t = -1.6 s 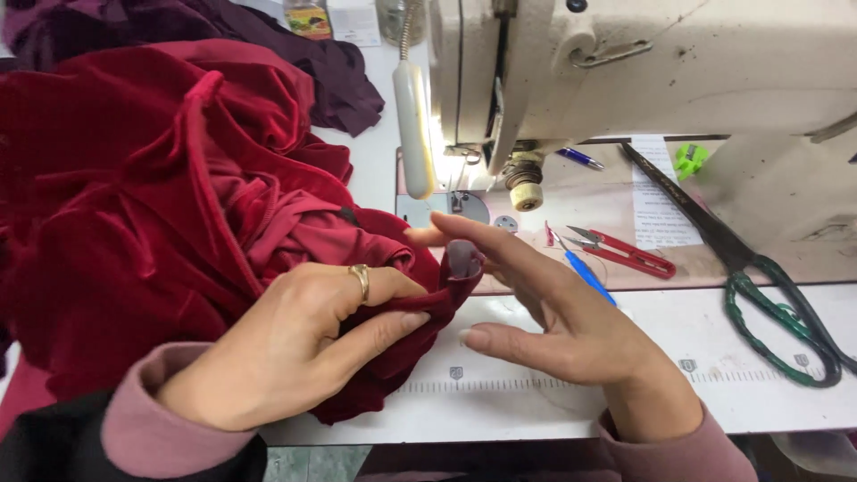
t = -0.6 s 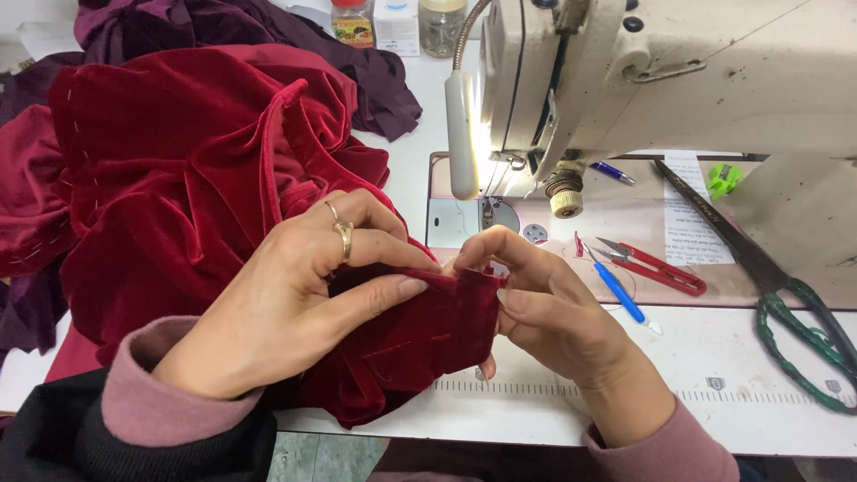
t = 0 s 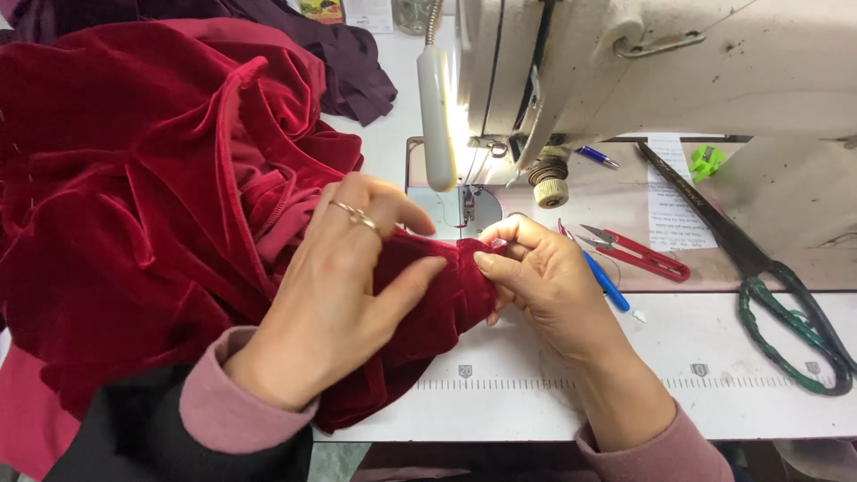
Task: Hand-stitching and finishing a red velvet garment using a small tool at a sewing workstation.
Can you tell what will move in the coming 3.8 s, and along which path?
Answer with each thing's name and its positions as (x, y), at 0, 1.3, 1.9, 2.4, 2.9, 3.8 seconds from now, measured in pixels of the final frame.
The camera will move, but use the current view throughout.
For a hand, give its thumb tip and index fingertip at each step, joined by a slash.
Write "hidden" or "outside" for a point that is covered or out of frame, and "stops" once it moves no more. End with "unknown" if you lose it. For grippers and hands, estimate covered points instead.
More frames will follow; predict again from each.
red velvet garment: (214, 221) (218, 205) (216, 203) (212, 207) stops
left hand: (437, 260)/(427, 229) (400, 199)/(385, 204) (447, 244)/(428, 257) (396, 216)/(383, 219) (444, 270)/(435, 272) (416, 281)/(443, 280)
right hand: (476, 258)/(478, 252) (475, 261)/(475, 255) (473, 266)/(471, 256) (472, 268)/(473, 257) (472, 268)/(469, 261) (498, 304)/(473, 279)

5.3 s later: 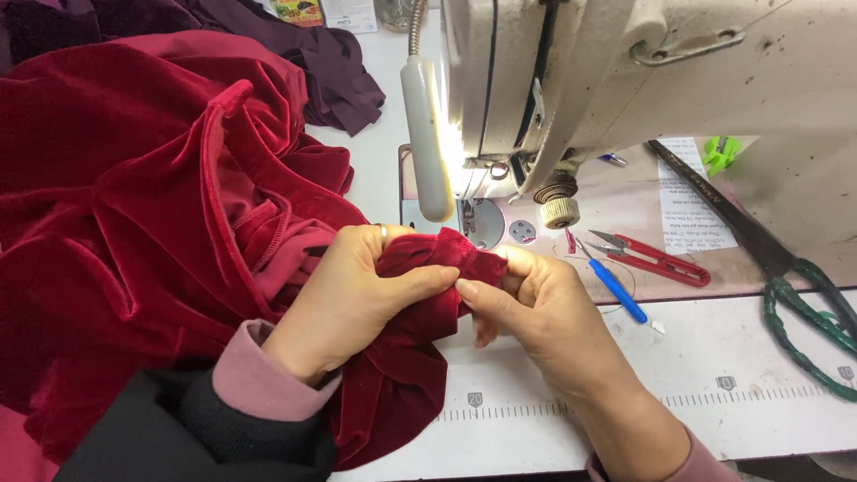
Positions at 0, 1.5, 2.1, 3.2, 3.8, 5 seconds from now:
left hand: (458, 271)/(456, 281) (457, 275)/(463, 283) (464, 282)/(462, 274) (429, 292)/(454, 293) (452, 372)/(437, 320) (486, 307)/(489, 301)
right hand: (459, 287)/(457, 282) (505, 258)/(501, 251) (477, 280)/(468, 271) (491, 277)/(507, 262) (520, 284)/(527, 303) (513, 323)/(500, 302)

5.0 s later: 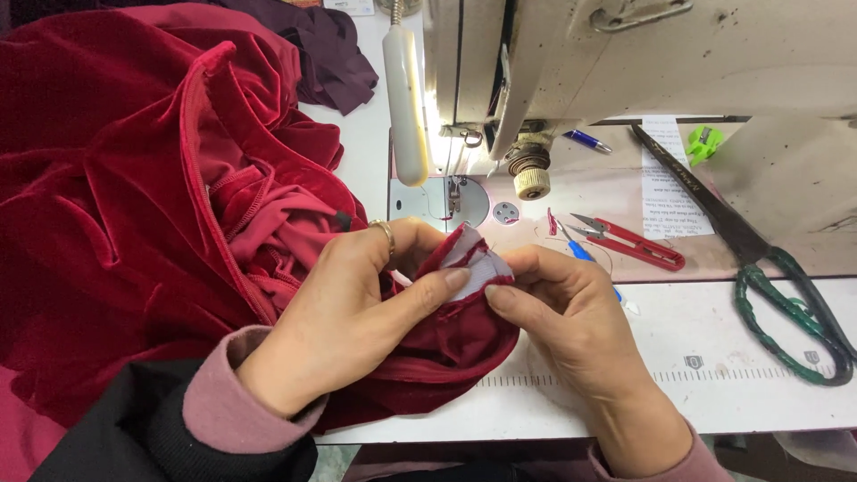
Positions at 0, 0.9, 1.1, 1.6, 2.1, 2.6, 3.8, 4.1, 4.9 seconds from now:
red velvet garment: (201, 214) (182, 185) (193, 181) (199, 183) (201, 188) (201, 193) (201, 195) (199, 201) (209, 207)
left hand: (461, 275)/(466, 271) (445, 201)/(449, 194) (440, 204)/(447, 198) (420, 222)/(423, 238) (443, 235)/(419, 230) (434, 224)/(419, 241) (436, 244)/(411, 261) (438, 234)/(440, 242) (392, 204)/(415, 219)
right hand: (490, 296)/(479, 277) (450, 220)/(452, 213) (452, 221)/(447, 210) (456, 219)/(450, 220) (452, 227)/(449, 231) (449, 252)/(446, 241) (447, 268)/(455, 263) (455, 263)/(457, 256) (463, 240)/(470, 252)

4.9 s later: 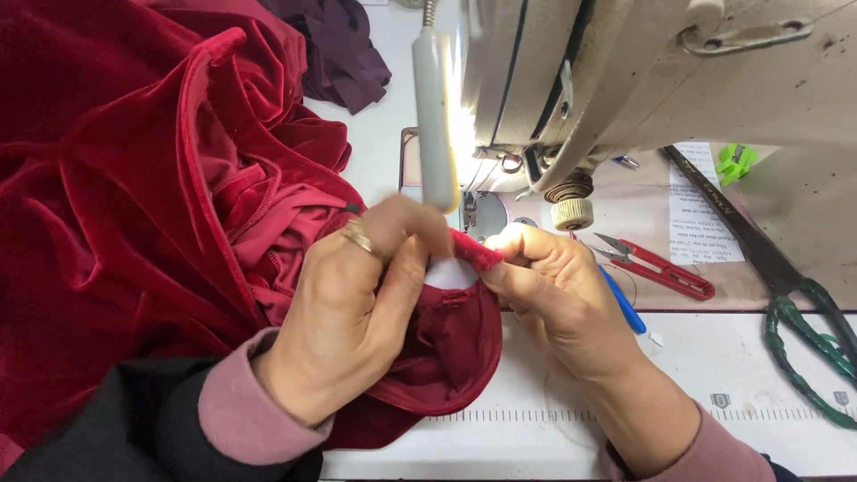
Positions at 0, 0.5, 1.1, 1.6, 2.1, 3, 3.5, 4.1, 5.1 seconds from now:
red velvet garment: (204, 230) (210, 215) (211, 213) (207, 216) (207, 217) (207, 216) (205, 215) (206, 216) (198, 221)
left hand: (417, 236)/(441, 252) (448, 258)/(473, 238) (460, 265)/(480, 245) (460, 261)/(477, 233) (463, 271)/(472, 243) (458, 261)/(465, 237) (456, 263)/(465, 249) (449, 259)/(461, 254) (382, 301)/(388, 291)
right hand: (488, 270)/(493, 282) (488, 264)/(473, 252) (490, 265)/(478, 270) (483, 273)/(479, 267) (479, 274)/(475, 266) (475, 281)/(481, 275) (474, 281)/(476, 273) (477, 283)/(477, 252) (499, 268)/(504, 272)

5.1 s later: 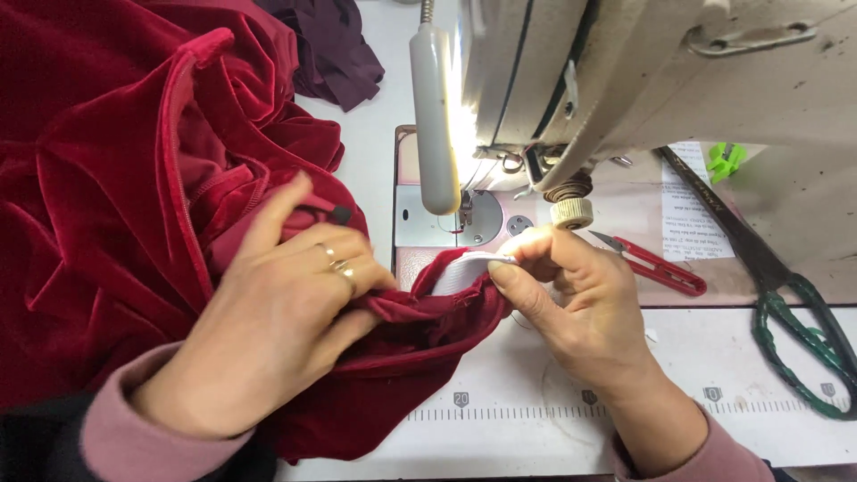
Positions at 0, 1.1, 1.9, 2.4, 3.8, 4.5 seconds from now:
red velvet garment: (190, 228) (201, 216) (211, 212) stops
left hand: (381, 306)/(387, 295) (459, 242)/(455, 232) (486, 286)/(474, 227) (492, 294)/(480, 230) (459, 239)/(464, 234) (456, 245)/(478, 238)
right hand: (498, 270)/(503, 274) (483, 261)/(480, 262) (495, 246)/(489, 259) (489, 251)/(495, 270) (482, 273)/(498, 279) (485, 293)/(493, 238)

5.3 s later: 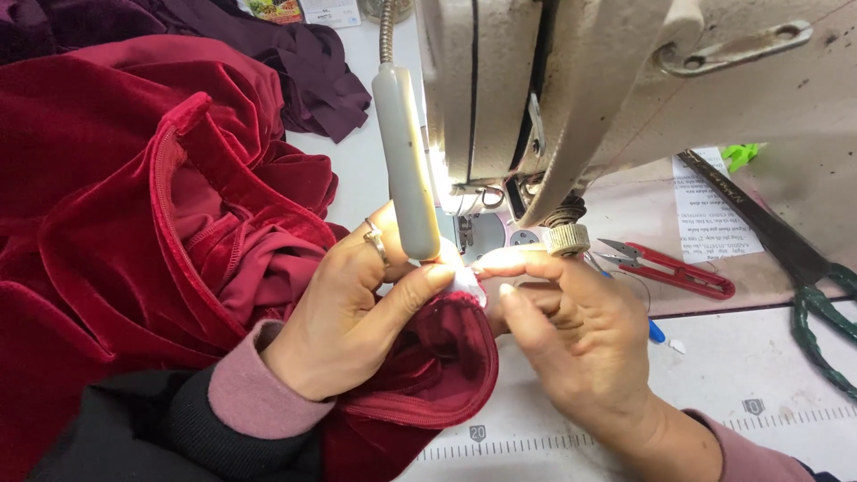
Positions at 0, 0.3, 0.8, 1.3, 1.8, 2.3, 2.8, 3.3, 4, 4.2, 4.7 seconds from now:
left hand: (447, 267)/(455, 287) (448, 261)/(437, 283) (454, 273)/(466, 266) (459, 278)/(473, 273) (454, 281)/(468, 270) (435, 310)/(453, 260) (477, 304)/(464, 263) (457, 313)/(453, 266) (470, 304)/(467, 290) (468, 308)/(467, 308) (447, 292)/(446, 281)
right hand: (508, 300)/(499, 275) (477, 311)/(499, 296) (476, 297)/(481, 283) (484, 295)/(496, 290) (477, 297)/(480, 276) (500, 266)/(501, 277) (483, 287)/(487, 279) (481, 289)/(483, 281) (475, 294)/(473, 287) (467, 299)/(467, 293) (488, 297)/(493, 280)

